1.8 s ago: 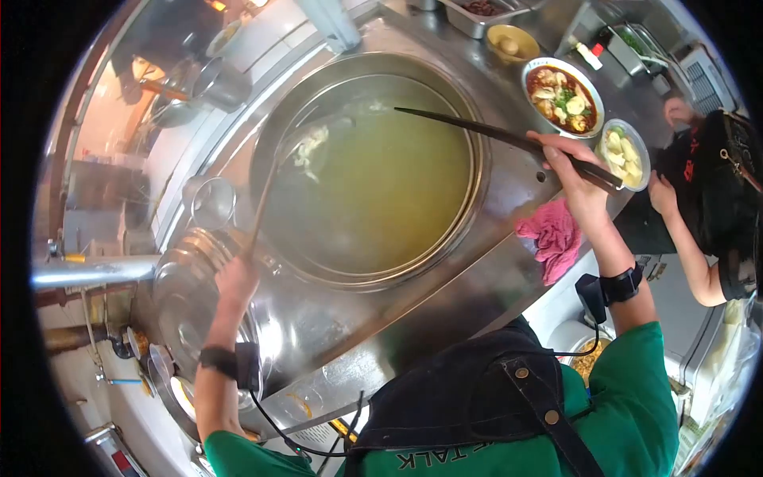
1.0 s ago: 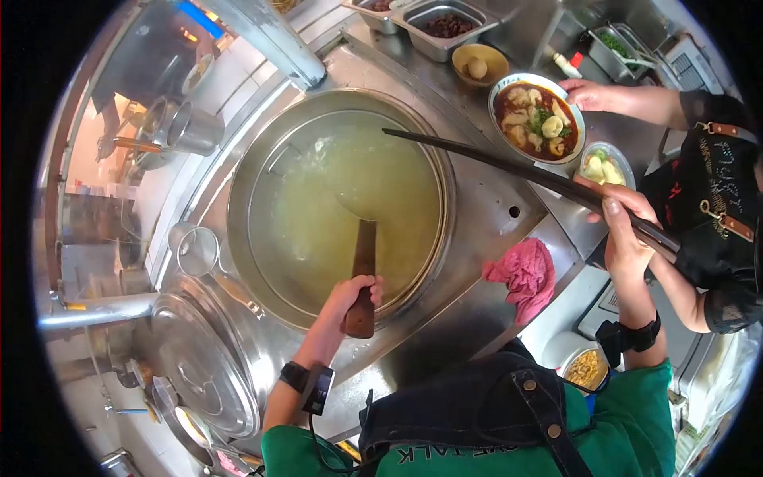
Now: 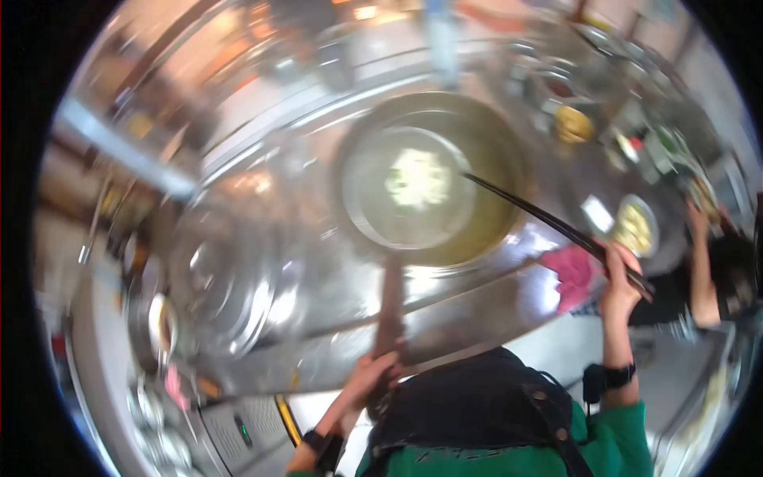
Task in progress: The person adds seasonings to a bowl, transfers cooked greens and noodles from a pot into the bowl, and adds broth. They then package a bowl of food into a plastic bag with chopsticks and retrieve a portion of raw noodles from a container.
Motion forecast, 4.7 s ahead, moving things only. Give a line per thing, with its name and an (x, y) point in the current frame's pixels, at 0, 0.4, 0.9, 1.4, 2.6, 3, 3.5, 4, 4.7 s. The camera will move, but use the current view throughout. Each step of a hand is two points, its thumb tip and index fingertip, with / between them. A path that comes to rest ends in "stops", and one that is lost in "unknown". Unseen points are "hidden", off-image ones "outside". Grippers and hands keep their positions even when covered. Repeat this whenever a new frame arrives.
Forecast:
large mesh skimmer with wooden handle: (397, 242) (376, 282) (186, 399) outside (324, 179) (408, 134) (408, 201) (470, 178) (453, 177)
pair of long dark chopsticks: (560, 227) (532, 212) (436, 249) (240, 328) (586, 332) (627, 275) (626, 216) (627, 198) (608, 203)
clump of white noodle scraps: (417, 179) (381, 242) (158, 373) (148, 466) hidden hidden hidden hidden hidden
left hand: (396, 354)/(403, 343) (399, 385)/(408, 371) (245, 448)/(249, 435) outside (285, 305)/(272, 280) (357, 203)/(351, 188) (367, 271)/(358, 275) (466, 207)/(469, 214) (437, 246)/(443, 249)
right hand: (616, 252)/(614, 243) (612, 266)/(609, 248) (519, 337)/(519, 302) (226, 385)/(228, 366) (623, 391)/(624, 376) (660, 309)/(657, 301) (673, 239)/(670, 233) (679, 223)/(675, 217) (650, 225)/(646, 217)

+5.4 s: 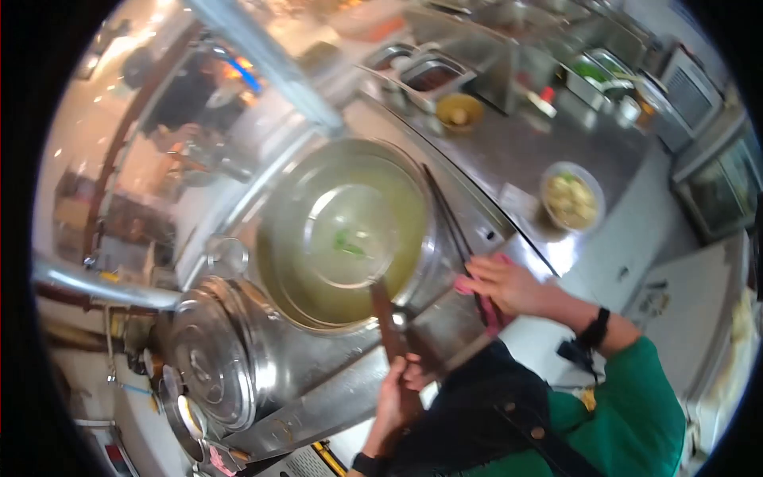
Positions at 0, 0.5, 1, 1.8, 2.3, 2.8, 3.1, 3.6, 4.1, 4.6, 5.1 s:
large mesh skimmer with wooden handle: (370, 274) (374, 286) (370, 305) outside outside (538, 250) (378, 138) (381, 137) (395, 148) (385, 141) (385, 141)
pair of long dark chopsticks: (460, 244) (439, 211) stops
clear plastic bowl of wonton soup: (571, 198) (571, 198) (571, 198) (571, 198) (571, 198) (571, 198) (571, 198) (571, 198) (571, 198) (569, 193) (589, 150)
green vegetable scraps: (347, 243) (328, 280) (326, 314) hidden hidden hidden hidden hidden hidden hidden hidden
left hand: (402, 360)/(415, 360) (414, 417)/(428, 410) (380, 431)/(389, 424) (457, 462)/(455, 454) (440, 464)/(439, 455) (407, 419)/(408, 413) (390, 423)/(394, 417) (399, 406)/(402, 398) (502, 301)/(499, 289) (538, 201)/(532, 200) (566, 156)/(564, 153)
right hand: (487, 300)/(467, 282) (407, 366)/(404, 352) (402, 410)/(402, 385) outside outside (547, 403)/(573, 373) (441, 238)/(448, 195) (431, 225)/(444, 177) (622, 235)/(618, 223) (606, 192)/(597, 194) (612, 142)/(607, 140)

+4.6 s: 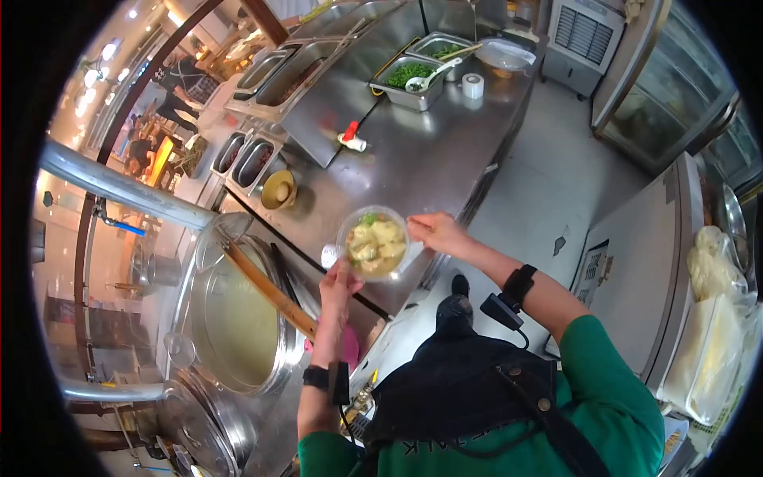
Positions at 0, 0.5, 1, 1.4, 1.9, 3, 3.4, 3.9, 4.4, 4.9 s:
clear plastic bowl of wonton soup: (374, 242) (387, 186) (431, 131) (446, 125) (446, 124) (442, 123) (447, 116) (521, 63) (574, 45) (539, 24)
handful of chopped green herbs: hidden hidden hidden hidden (416, 68) (445, 100) (444, 117) (518, 62) (571, 44) (536, 23)
left hand: (342, 263)/(347, 259) (358, 206)/(362, 200) (411, 145)/(411, 145) (429, 136)/(427, 139) (430, 135)/(428, 138) (428, 136)/(437, 143) (431, 128)/(419, 127) (505, 65)/(494, 61) (561, 45)/(556, 41) (533, 26)/(525, 25)
right hand: (412, 225)/(409, 228) (415, 160)/(412, 158) (452, 106)/(448, 108) (419, 66)/(408, 62) (416, 66)/(416, 68) (459, 98)/(443, 92) (466, 95)/(465, 98) (545, 54)/(542, 57) (587, 40)/(586, 44) (548, 17)/(547, 20)

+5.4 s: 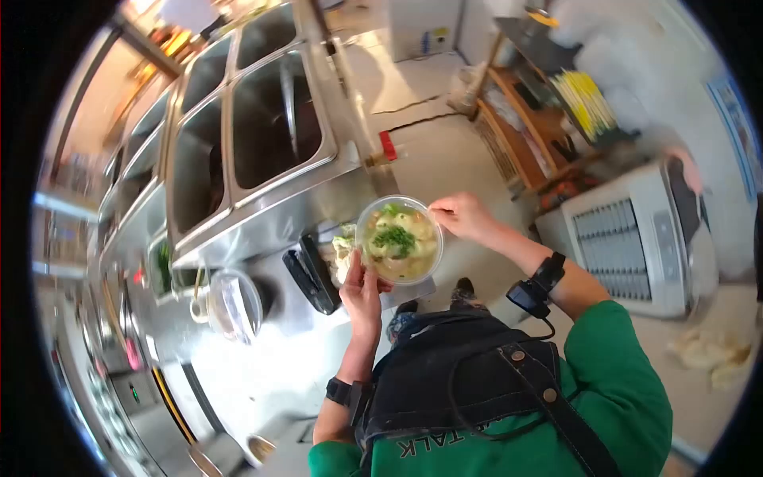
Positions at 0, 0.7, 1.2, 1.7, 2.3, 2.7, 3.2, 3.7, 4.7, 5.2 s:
clear plastic bowl of wonton soup: (399, 241) (384, 261) hidden hidden hidden (376, 242) stops
clear round plastic lid: hidden hidden hidden hidden outside outside (466, 170) (375, 238) (382, 233) (382, 233)
handful of chopped green herbs: (395, 240) (381, 263) hidden hidden hidden (373, 249) stops
left hand: (370, 269)/(359, 249) (365, 297)/(347, 286) (428, 234)/(414, 240) (481, 155)/(466, 164) (477, 166)/(465, 174) (474, 195)/(463, 197) (415, 221)/(405, 215) (334, 260)/(331, 259) (396, 234)/(357, 221) unknown
right hand: (433, 213)/(431, 214) (408, 226)/(404, 228) (571, 45)/(570, 43) (608, 27)/(608, 30) (592, 10)/(592, 11) outside (474, 133)/(473, 144) (388, 203)/(375, 198) (383, 5)/(383, 9) unknown

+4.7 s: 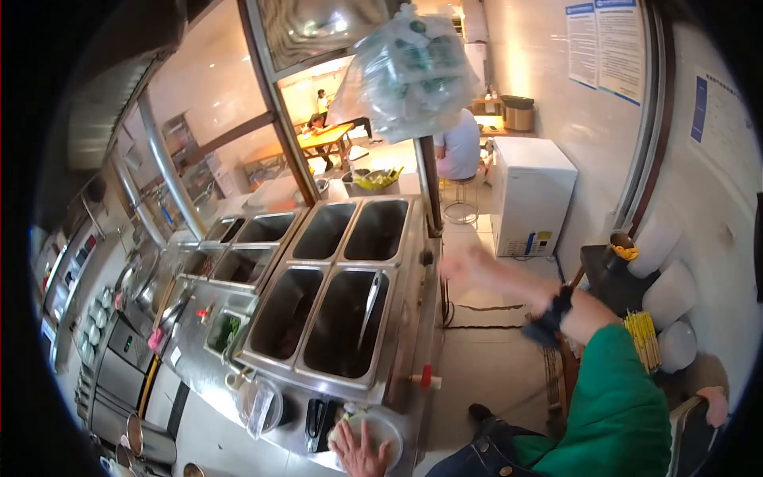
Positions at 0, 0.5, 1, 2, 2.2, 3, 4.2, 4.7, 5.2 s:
clear plastic bag with green print: hidden (409, 77) (396, 81) (353, 476) outside outside (430, 472) (439, 457) (455, 449)

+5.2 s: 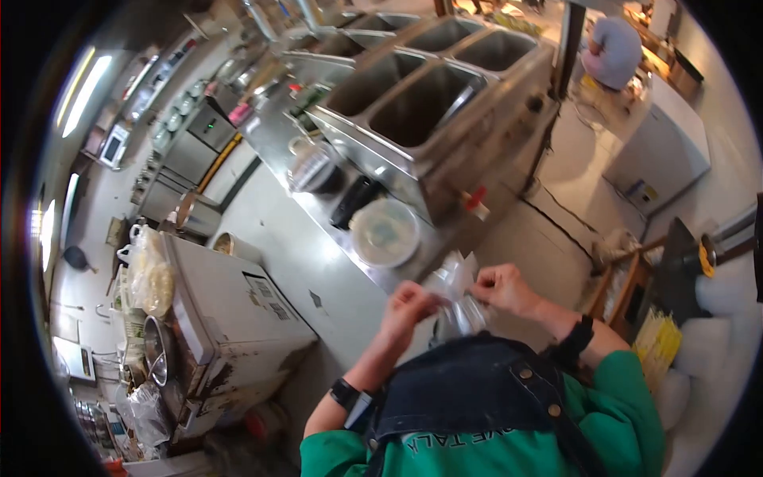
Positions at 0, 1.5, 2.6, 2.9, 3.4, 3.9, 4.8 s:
clear plastic bowl of wonton soup: (385, 234) (422, 252) (387, 246) (387, 246) (388, 246) (383, 240) (408, 248)
clear round plastic lid: (385, 231) (422, 250) (388, 244) (388, 244) (389, 244) (384, 239) (410, 248)
clear plastic bag with green print: (457, 298) (346, 283) (375, 257) (376, 245) (385, 247) (386, 237) (392, 238)
handful of chopped green herbs: hidden (418, 248) (383, 242) (383, 242) (388, 243) (385, 239) hidden
left hand: (423, 293)/(423, 297) (311, 251)/(315, 250) (341, 264)/(339, 264) (328, 243)/(331, 247) (343, 259)/(348, 256) (340, 245)/(345, 250) (363, 210)/(378, 216)
right hand: (471, 291)/(482, 297) (452, 247)/(449, 257) (427, 242)/(434, 235) (437, 230)/(436, 230) (432, 244)/(435, 234) (441, 222)/(438, 228) (453, 255)/(455, 257)

